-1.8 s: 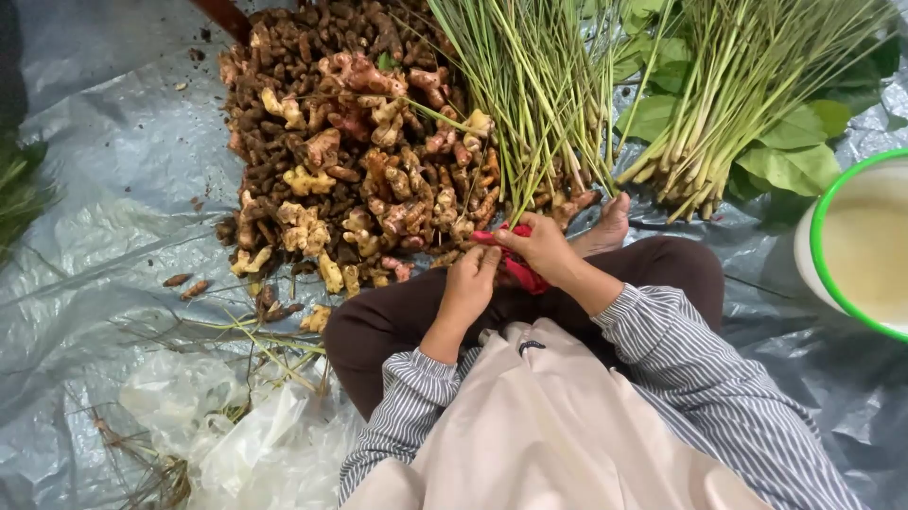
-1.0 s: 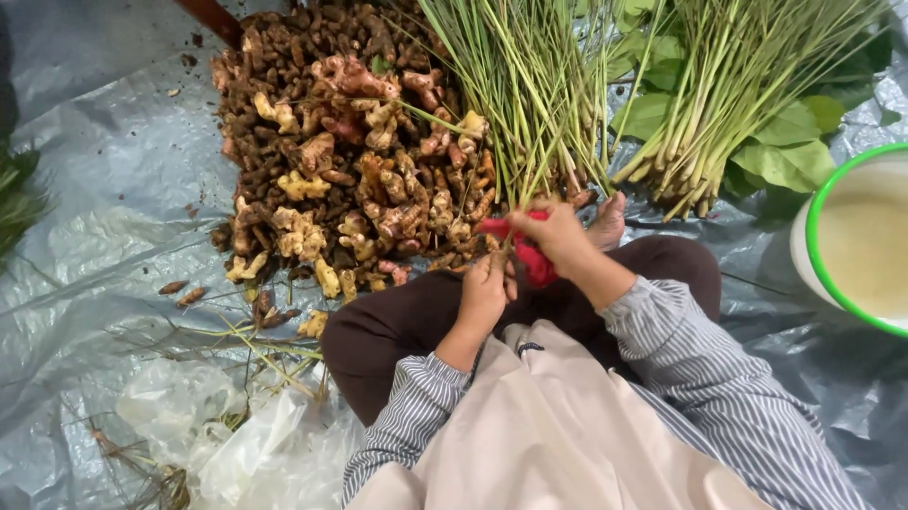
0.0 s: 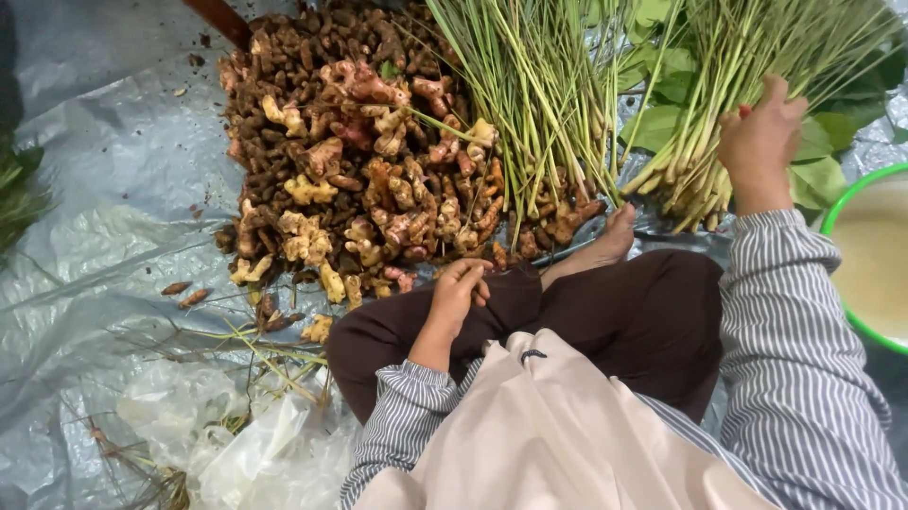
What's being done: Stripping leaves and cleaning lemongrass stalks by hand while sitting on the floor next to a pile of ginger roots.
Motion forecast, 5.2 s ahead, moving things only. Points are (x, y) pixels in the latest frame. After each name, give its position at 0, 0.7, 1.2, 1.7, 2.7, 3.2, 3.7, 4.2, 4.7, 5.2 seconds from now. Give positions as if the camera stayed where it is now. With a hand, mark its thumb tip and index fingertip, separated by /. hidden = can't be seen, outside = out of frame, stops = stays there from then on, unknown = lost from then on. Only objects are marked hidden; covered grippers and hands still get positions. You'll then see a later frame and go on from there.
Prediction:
red cloth: (745, 111) (618, 202) (522, 232) (508, 253) (553, 198) (479, 259) (466, 261) (484, 272) (539, 303) (732, 222)
lemongrass stalk: hidden (545, 109) (508, 98) (443, 138) (544, 213) (463, 140) (337, 161) (328, 132) (441, 117) (760, 112)
left hand: (478, 268)/(489, 265) (478, 263)/(488, 261) (475, 259)/(488, 254) (476, 261)/(475, 257) (502, 306)/(516, 321) (477, 269)/(479, 267) (450, 220)/(452, 228) (435, 217)/(446, 210) (517, 229)/(531, 218) (532, 296)/(526, 273)
right hand: (731, 118)/(770, 77) (558, 173)/(565, 171) (492, 211)/(499, 192) (487, 225)/(483, 211) (565, 152)/(567, 166) (473, 244)/(480, 243) (462, 267)/(467, 250) (478, 247)/(480, 246) (521, 285)/(534, 284) (731, 180)/(737, 192)

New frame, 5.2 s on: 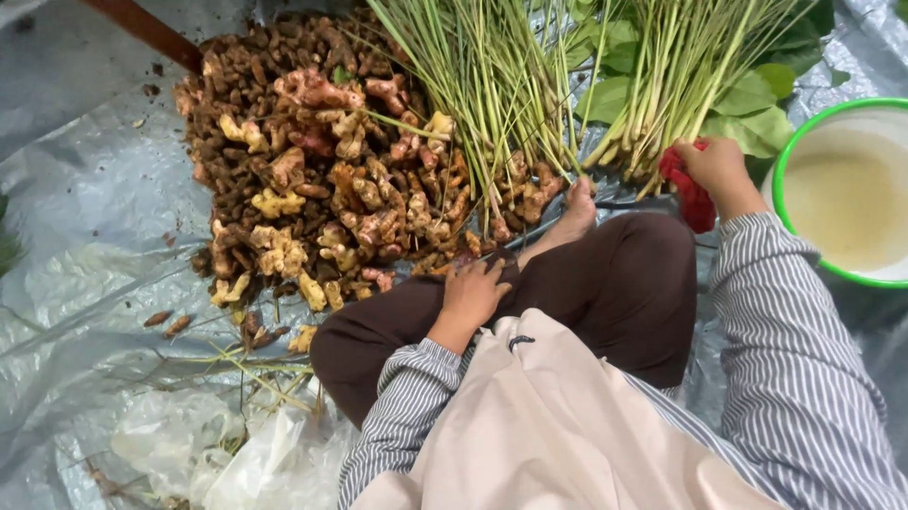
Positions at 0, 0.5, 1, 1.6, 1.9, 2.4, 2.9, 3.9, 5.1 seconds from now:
red cloth: (688, 187) (631, 203) stops
bundle of lemongrass stalks: hidden hidden hidden hidden hidden hidden hidden (758, 23) (565, 87)
thin rubber band: hidden hidden hidden hidden (464, 231) (458, 245) (516, 242) hidden hidden
left hand: (506, 285)/(497, 264) (491, 307)/(488, 307) (490, 322)/(491, 324) (493, 313)/(491, 317) (494, 310)/(493, 316) (473, 266)/(448, 225) (520, 245)/(513, 246) (500, 233)/(512, 232) (561, 212)/(550, 216)
right hand: (680, 147)/(688, 158) (639, 216)/(642, 202) (493, 226)/(485, 220) (484, 248)/(474, 240) (468, 230)/(473, 225) (469, 257)/(467, 249) (538, 247)/(514, 225) (715, 61)/(727, 70) (566, 189)/(575, 199)

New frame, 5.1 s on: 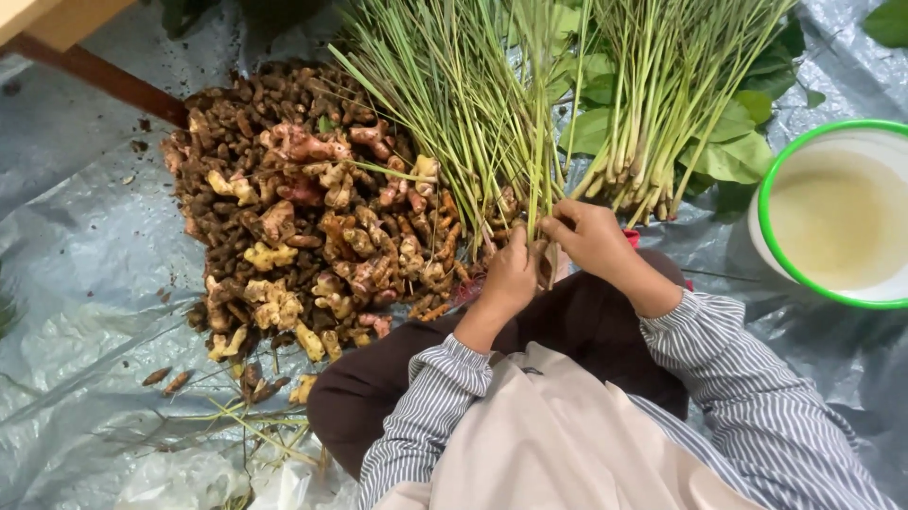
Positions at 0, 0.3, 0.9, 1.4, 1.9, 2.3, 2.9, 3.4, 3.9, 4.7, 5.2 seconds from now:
bundle of lemongrass stalks: (536, 127) (481, 145) (437, 137) (436, 143) (456, 143) (438, 150) (354, 167) (337, 224) (351, 341) (380, 358) (386, 346)
left hand: (543, 244)/(532, 248) (489, 235)/(510, 248) (489, 251)/(500, 240) (496, 247)/(497, 240) (504, 238)/(511, 230) (492, 235)/(502, 235) (451, 238)/(457, 218) (452, 243)/(462, 250) (446, 278)/(461, 253) (465, 259)/(451, 238) (466, 256)/(455, 233)
right hand: (546, 222)/(555, 230) (682, 121)/(676, 132) (626, 157)/(640, 164) (615, 158)/(620, 167) (510, 260)/(507, 243) (502, 258)/(502, 234) (498, 267)/(489, 245) (490, 252)/(485, 233) (477, 271)/(467, 251) (508, 201)/(494, 182) (496, 213)/(489, 197)

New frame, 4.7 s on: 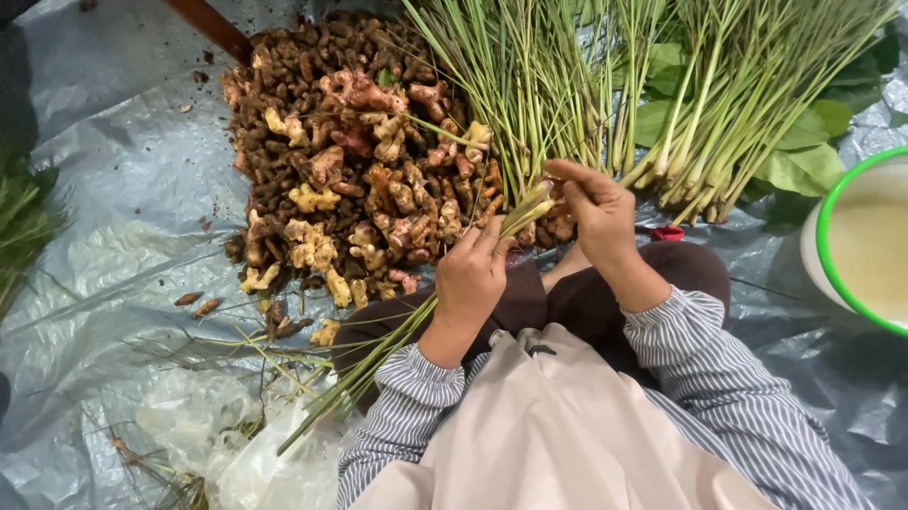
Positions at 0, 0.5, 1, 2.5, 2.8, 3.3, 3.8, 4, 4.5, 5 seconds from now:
bundle of lemongrass stalks: (411, 323) (419, 312) (418, 328) (404, 317) (416, 337) (481, 272) (407, 333) (473, 279) (474, 275) (399, 323)
thin rubber band: (550, 184) (546, 197) (531, 215) (547, 238) (523, 248) (548, 231) (516, 241) (513, 252) (546, 240) (513, 238)
left hand: (513, 238)/(501, 214) (515, 234)/(506, 209) (527, 243)/(521, 224) (524, 253)/(528, 234) (513, 237)/(524, 230) (523, 238)/(527, 223) (512, 245)/(513, 231) (503, 222)/(503, 213) (520, 239)/(524, 225) (502, 233)/(509, 219)
right hand: (565, 185)/(555, 163) (552, 195)/(546, 177) (534, 205)/(546, 200) (654, 205)/(621, 136) (551, 285)/(534, 210) (662, 221)/(606, 181) (604, 239)/(563, 168) (555, 287)/(544, 218) (663, 220)/(612, 180) (565, 249)/(555, 172)

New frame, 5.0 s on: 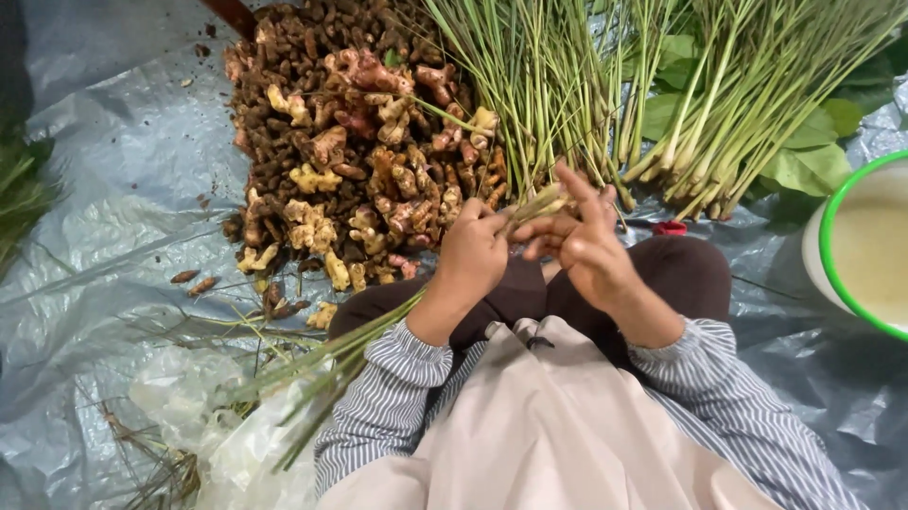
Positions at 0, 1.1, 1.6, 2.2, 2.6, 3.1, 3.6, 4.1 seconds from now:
bundle of lemongrass stalks: (400, 315) (385, 292) (364, 245) (457, 137) (501, 148) (470, 163) (505, 156) (499, 155)
thin rubber band: (516, 231) (547, 246) hidden hidden hidden hidden hidden hidden
left hand: (505, 226)/(513, 213) (524, 247)/(524, 240) (524, 229)/(514, 246) (557, 240)/(551, 230) (546, 219)/(529, 187) (521, 225)/(499, 168) (536, 227)/(533, 202) (536, 217)/(540, 219)
right hand: (569, 243)/(560, 166) (644, 229)/(611, 161) (542, 267)/(554, 248) (532, 263)/(542, 252) (540, 260)/(543, 261) (519, 290)/(537, 293) (530, 277)/(549, 293) (521, 274)/(542, 285)

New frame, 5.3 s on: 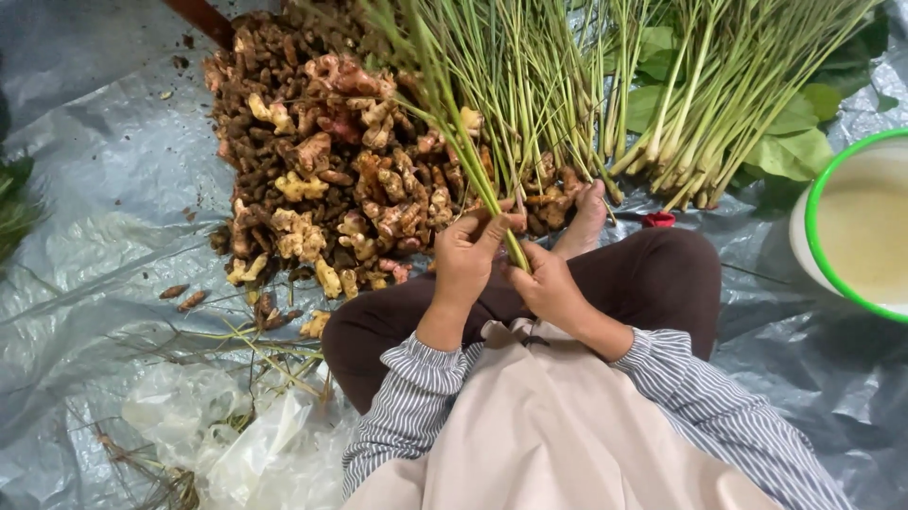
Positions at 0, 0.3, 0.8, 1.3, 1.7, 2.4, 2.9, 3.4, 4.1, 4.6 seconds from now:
bundle of lemongrass stalks: (461, 142) (450, 140) (528, 79) (498, 79) stops
small bunch of lemongrass stalks: hidden hidden hidden hidden (733, 59) (724, 65) (648, 97) (522, 104) (498, 111) (488, 112)
left hand: (518, 218)/(520, 212) (512, 220)/(516, 221) (471, 199)/(472, 182) (484, 235)/(486, 221) (485, 234)/(489, 221) (516, 219)/(526, 208) (574, 203)/(579, 180) (512, 201)/(516, 196) (488, 209)/(505, 221) (472, 208)/(500, 219)
right hand: (505, 268)/(511, 270) (508, 273)/(506, 269) (517, 191)/(541, 186) (555, 129)/(573, 123) (668, 125)/(705, 117) (664, 120)/(680, 132) (576, 177)/(585, 184) (731, 113)/(742, 118) (621, 135)/(627, 131) (603, 140)/(601, 141)

